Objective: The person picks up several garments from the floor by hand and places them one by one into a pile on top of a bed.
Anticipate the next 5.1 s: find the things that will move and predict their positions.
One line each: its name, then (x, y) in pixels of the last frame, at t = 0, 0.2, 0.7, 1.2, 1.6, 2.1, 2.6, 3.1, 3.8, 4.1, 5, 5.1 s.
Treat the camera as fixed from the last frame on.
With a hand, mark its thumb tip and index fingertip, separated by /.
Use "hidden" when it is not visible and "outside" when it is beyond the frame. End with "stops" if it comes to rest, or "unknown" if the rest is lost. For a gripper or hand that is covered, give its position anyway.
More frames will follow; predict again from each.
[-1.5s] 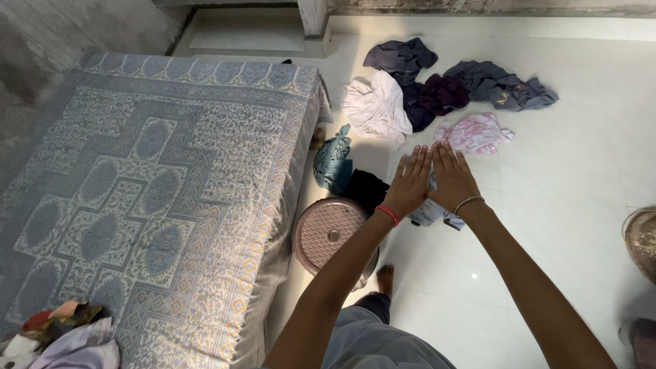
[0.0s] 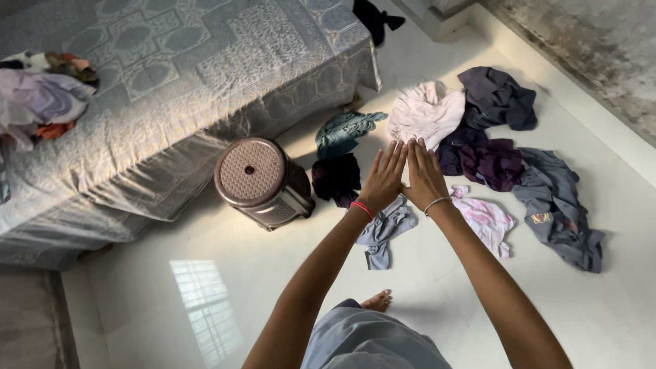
light grey garment: (386, 228) (386, 228) (386, 228) (386, 228) (386, 228) (386, 228) (391, 220) (389, 217) (397, 220) (370, 223) (181, 287) (164, 287)
left hand: (400, 182)/(406, 145) (401, 189)/(400, 153) (417, 196)/(407, 162) (437, 206)/(422, 174) (409, 235)/(378, 228) (381, 250)/(368, 264) (383, 228)/(382, 229) (372, 233)/(375, 226) (380, 238)/(381, 227) (351, 245)/(354, 233) (149, 328)/(167, 302) (133, 325)/(153, 300)
right hand: (397, 186)/(411, 143) (396, 194)/(407, 147) (414, 200)/(412, 153) (446, 195)/(434, 157) (436, 191)/(427, 167) (410, 213)/(412, 200) (397, 211)/(398, 209) (402, 202)/(398, 205) (410, 193)/(393, 201) (386, 197)/(367, 206) (180, 267)/(183, 276) (163, 265)/(165, 275)

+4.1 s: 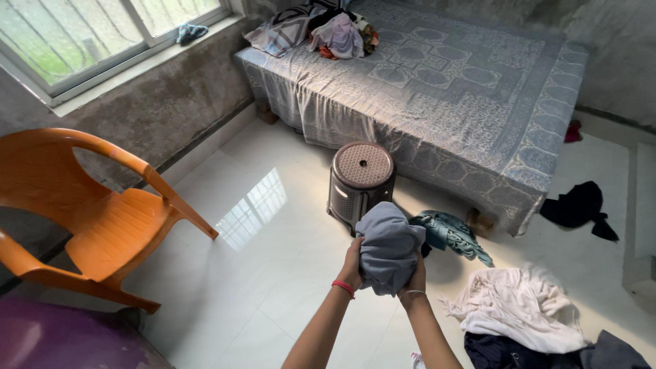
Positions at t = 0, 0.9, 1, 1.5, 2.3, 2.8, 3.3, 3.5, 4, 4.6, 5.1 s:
light grey garment: (388, 247) (281, 140) (276, 132) (281, 87) (293, 48) (310, 42) (334, 22) (342, 16) (341, 30) (346, 40) (346, 40)
left hand: (363, 236)/(373, 240) (252, 135)/(268, 141) (250, 126)/(265, 133) (257, 81)/(268, 91) (272, 35)/(281, 43) (289, 25)/(297, 31) (308, 9)/(309, 15) (317, 7)/(314, 13) (336, 33)/(335, 18) (335, 46)/(336, 31) (331, 51)/(335, 38)
right hand: (417, 246)/(401, 239) (295, 129)/(288, 138) (292, 120)/(284, 128) (298, 80)/(291, 86) (307, 44)/(303, 49) (328, 37)/(327, 43) (350, 11)/(355, 21) (360, 6)/(366, 6) (340, 38)/(351, 30) (336, 48)/(345, 38) (343, 54)/(349, 42)

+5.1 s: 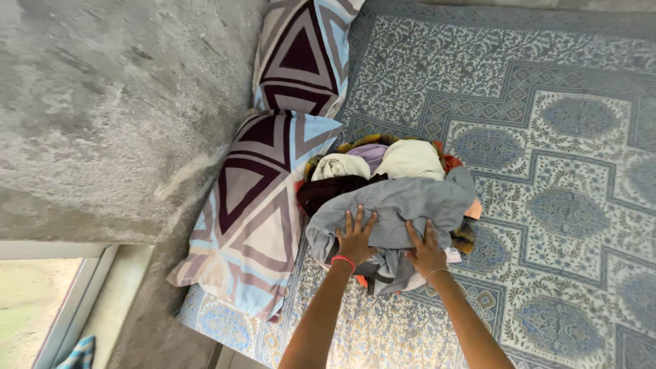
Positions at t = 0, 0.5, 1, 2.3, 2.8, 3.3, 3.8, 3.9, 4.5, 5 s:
left hand: (377, 252)/(374, 214) (411, 294)/(424, 262) outside outside outside unknown
right hand: (405, 253)/(408, 221) (413, 280)/(431, 252) outside/(494, 366) outside outside unknown

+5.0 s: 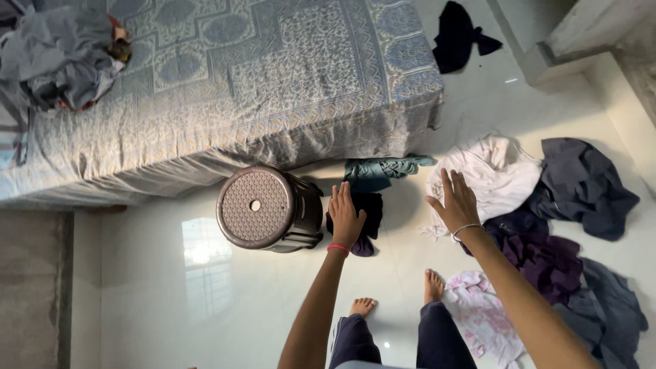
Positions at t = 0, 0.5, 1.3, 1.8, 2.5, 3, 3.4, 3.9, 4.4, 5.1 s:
dark purple garment: (367, 215) (367, 215) (363, 208) (355, 196) (350, 192) (246, 248) (140, 283) (7, 309) outside outside
left hand: (361, 212)/(345, 183) (359, 229)/(349, 207) (365, 231)/(356, 216) (356, 216)/(351, 204) (345, 221)/(337, 202) (252, 284)/(234, 268) (148, 316)/(118, 304) (27, 340)/outside outside outside
right hand: (428, 199)/(446, 170) (399, 200)/(402, 179) (377, 215)/(370, 205) (376, 204)/(372, 197) (373, 202)/(363, 158) (279, 233)/(260, 224) (187, 257)/(158, 253) (66, 278)/(29, 281) outside (1, 116)/outside

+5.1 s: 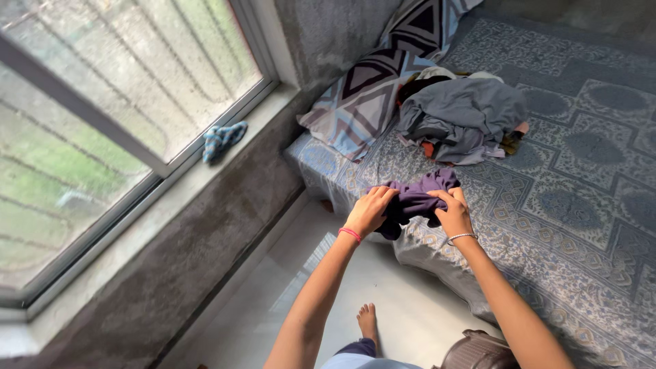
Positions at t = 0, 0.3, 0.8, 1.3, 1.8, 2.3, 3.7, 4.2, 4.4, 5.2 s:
dark purple garment: (415, 201) (423, 187) (453, 126) (462, 114) (469, 117) stops
left hand: (385, 215)/(397, 192) (393, 188)/(407, 168) (425, 114)/(439, 103) (440, 125)/(445, 89) (448, 142)/(451, 111) (451, 140)/(453, 110) (465, 163)/(484, 139) (487, 225)/(518, 204) (507, 266)/(547, 253) outside
right hand: (437, 211)/(431, 194) (441, 196)/(439, 179) (467, 135)/(468, 119) (473, 142)/(487, 115) (455, 150)/(469, 118) (457, 150)/(472, 120) (465, 171)/(492, 144) (487, 228)/(527, 211) (506, 270)/(556, 261) outside

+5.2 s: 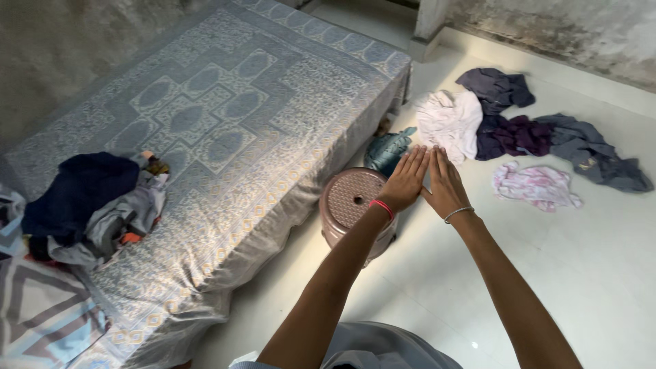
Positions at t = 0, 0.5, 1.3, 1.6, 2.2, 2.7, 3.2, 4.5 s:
left hand: (417, 181)/(426, 152) (500, 183)/(517, 155) (498, 134)/(509, 101) (496, 114)/(504, 83) (512, 77)/(514, 49) (489, 34)/(492, 10) (441, 3)/outside (372, 14)/outside
right hand: (419, 188)/(434, 150) (503, 189)/(526, 152) (498, 134)/(515, 99) (497, 114)/(510, 80) (516, 77)/(518, 45) (490, 38)/(494, 10) (442, 6)/outside outside

